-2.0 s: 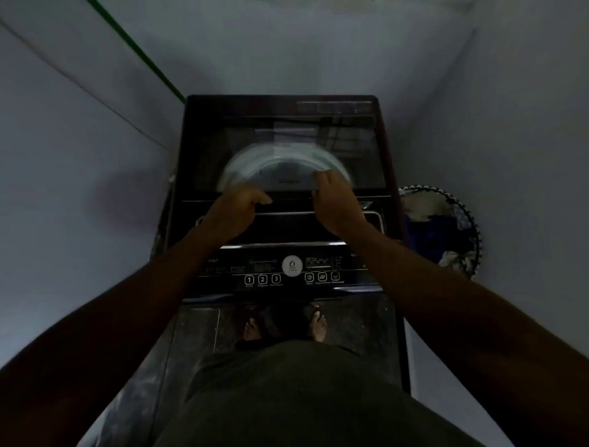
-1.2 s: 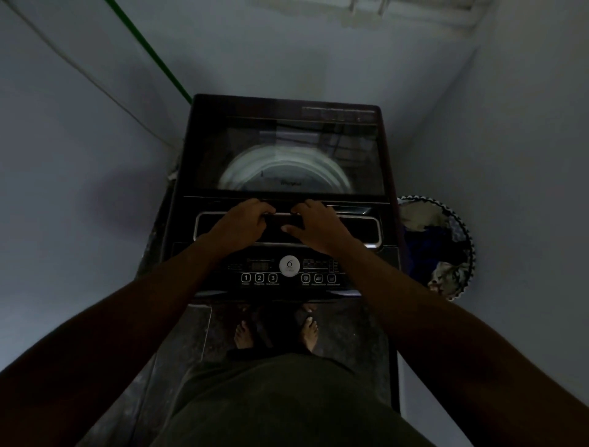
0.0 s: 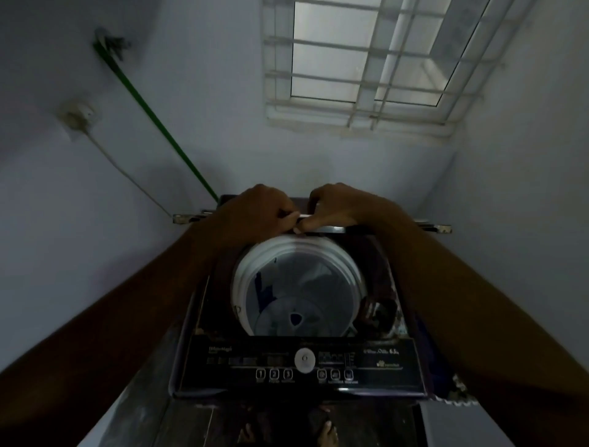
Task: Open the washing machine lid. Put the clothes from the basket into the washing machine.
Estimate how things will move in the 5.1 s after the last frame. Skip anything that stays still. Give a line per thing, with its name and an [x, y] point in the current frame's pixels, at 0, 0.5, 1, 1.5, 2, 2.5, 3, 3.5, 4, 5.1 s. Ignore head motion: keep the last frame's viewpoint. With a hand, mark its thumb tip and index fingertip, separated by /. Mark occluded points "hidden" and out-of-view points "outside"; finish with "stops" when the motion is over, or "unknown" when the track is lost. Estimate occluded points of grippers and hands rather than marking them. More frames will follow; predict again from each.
black washing machine lid with glass panel: [302, 217] [309, 197] [306, 180] [306, 175] [307, 176] [307, 177] [307, 177] [296, 165] stops
left hand: [297, 215]/[296, 221] [296, 150]/[296, 158] [294, 117]/[297, 113] [290, 105]/[295, 85] [294, 101]/[295, 90] [294, 107]/[296, 98] [288, 107]/[292, 95] [340, 174]/[346, 168] [413, 248]/[413, 248] [436, 288]/[437, 285]
right hand: [297, 229]/[309, 215] [298, 170]/[310, 155] [303, 121]/[308, 100] [303, 107]/[306, 88] [305, 103]/[306, 86] [311, 111]/[307, 84] [315, 105]/[316, 104] [364, 172]/[362, 171] [445, 258]/[444, 259] [427, 305]/[437, 288]

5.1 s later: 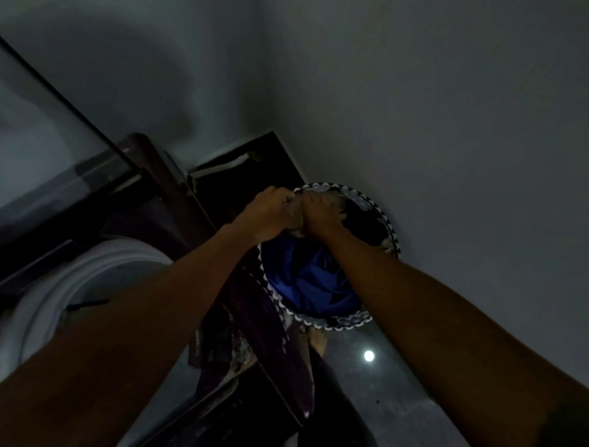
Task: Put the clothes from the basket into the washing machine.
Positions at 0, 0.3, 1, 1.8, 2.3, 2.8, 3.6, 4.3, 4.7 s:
beige garment: [299, 210] [293, 222] [310, 195] [246, 206] [49, 311] [62, 356] hidden hidden hidden
left hand: [292, 214]/[296, 203] [291, 224]/[288, 208] [300, 191]/[301, 187] [203, 163]/[221, 153] outside/[5, 292] [17, 359]/[36, 339] [145, 268]/[157, 253] [300, 243]/[304, 236] [303, 243]/[305, 236]
right hand: [302, 227]/[307, 193] [293, 220]/[301, 211] [318, 126]/[332, 137] [261, 170]/[243, 179] [28, 287]/[37, 282] [45, 349]/[55, 342] [164, 245]/[163, 239] [331, 240]/[334, 247] [322, 241]/[339, 232]

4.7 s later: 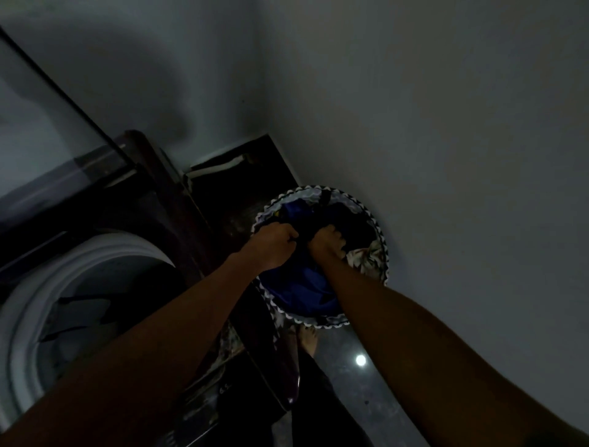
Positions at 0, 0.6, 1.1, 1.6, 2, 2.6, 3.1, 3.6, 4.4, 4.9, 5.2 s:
large royal blue cloth: [302, 277] [307, 265] [301, 291] [257, 305] hidden [27, 386] [108, 339] [206, 316] [53, 349] [145, 302] [165, 277]
left hand: [293, 240]/[294, 233] [291, 244]/[295, 239] [315, 250]/[310, 218] [264, 197]/[263, 188] [204, 273]/[220, 213] [43, 361]/[62, 328] [160, 342]/[131, 291] [253, 324]/[230, 242] [97, 304]/[57, 271] [110, 351]/[96, 316] [158, 312]/[123, 264]
right hand: [311, 239]/[328, 231] [334, 254]/[344, 253] [302, 196]/[301, 206] [317, 231]/[315, 237] [206, 168]/[200, 184] [9, 330]/[23, 329] [117, 288]/[112, 292] [274, 305]/[248, 250] [69, 289]/[48, 297] [116, 338]/[119, 324] [162, 313]/[119, 254]

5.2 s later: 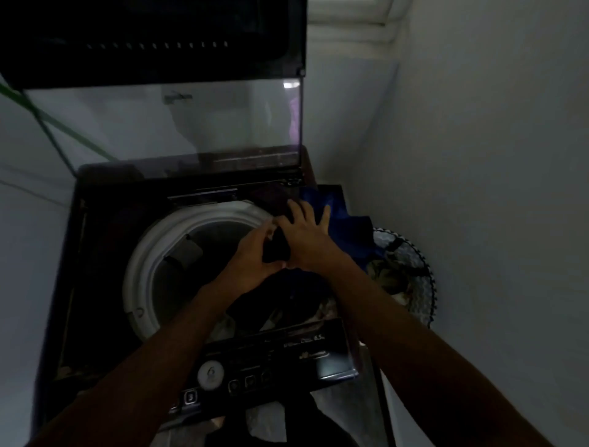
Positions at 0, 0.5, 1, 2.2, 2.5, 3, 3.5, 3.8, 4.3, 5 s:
large royal blue cloth: [342, 235] [333, 248] [320, 258] [311, 234] [309, 237] [263, 267] [204, 299] [216, 305] hidden hidden
left hand: [288, 265]/[275, 224] [327, 286]/[336, 216] [307, 256]/[306, 212] [319, 281]/[318, 217] [315, 275]/[310, 204] [265, 264]/[240, 217] [200, 297]/[200, 273] [207, 290]/[207, 269] [262, 249]/[268, 244] [376, 253]/[382, 251]
right hand: [285, 267]/[277, 216] [320, 268]/[335, 226] [313, 251]/[313, 230] [303, 247]/[326, 228] [316, 231]/[327, 220] [255, 238]/[252, 233] [208, 281]/[212, 283] [228, 274]/[228, 276] [268, 230]/[269, 227] [398, 255]/[400, 263]

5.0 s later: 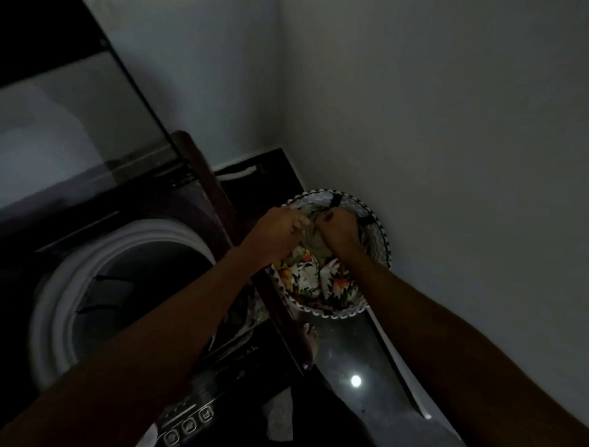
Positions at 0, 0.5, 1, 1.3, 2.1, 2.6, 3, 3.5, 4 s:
khaki garment: [318, 241] [334, 226] [334, 230] [329, 223] [260, 219] [137, 262] [166, 285] hidden hidden
left hand: [299, 228]/[306, 222] [309, 241]/[305, 237] [323, 249]/[313, 223] [330, 231]/[329, 204] [250, 198]/[247, 180] [113, 250]/[126, 243] [86, 310]/[80, 290] [117, 332]/[119, 316] [137, 273]/[146, 274]
right hand: [329, 218]/[330, 228] [321, 235]/[324, 234] [320, 231]/[321, 242] [336, 210]/[331, 221] [281, 248]/[279, 251] [187, 219]/[197, 236] [107, 288]/[117, 277] [127, 317]/[127, 312] [145, 273]/[142, 275]

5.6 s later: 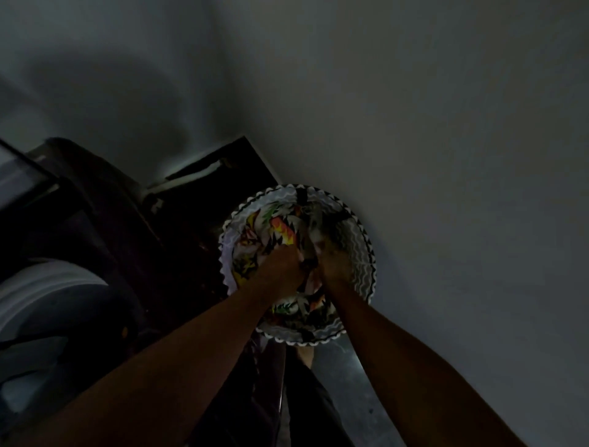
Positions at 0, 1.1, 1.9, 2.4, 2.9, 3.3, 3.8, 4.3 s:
colorful geometric patterned sheet: [290, 253] [196, 292] outside [190, 319] [171, 336] [131, 356] [115, 334] [107, 361]
left hand: [306, 266]/[297, 266] [143, 224]/[144, 183] outside outside/[13, 404] outside/[19, 427] [13, 400]/[28, 387] [76, 399]/[39, 338] [25, 402]/[6, 357]
right hand: [322, 248]/[320, 253] [229, 201]/[216, 208] [59, 422]/[87, 371] outside/[7, 409] [117, 307]/[176, 263] [120, 295]/[134, 292] outside/[11, 346] [65, 293]/[126, 223]

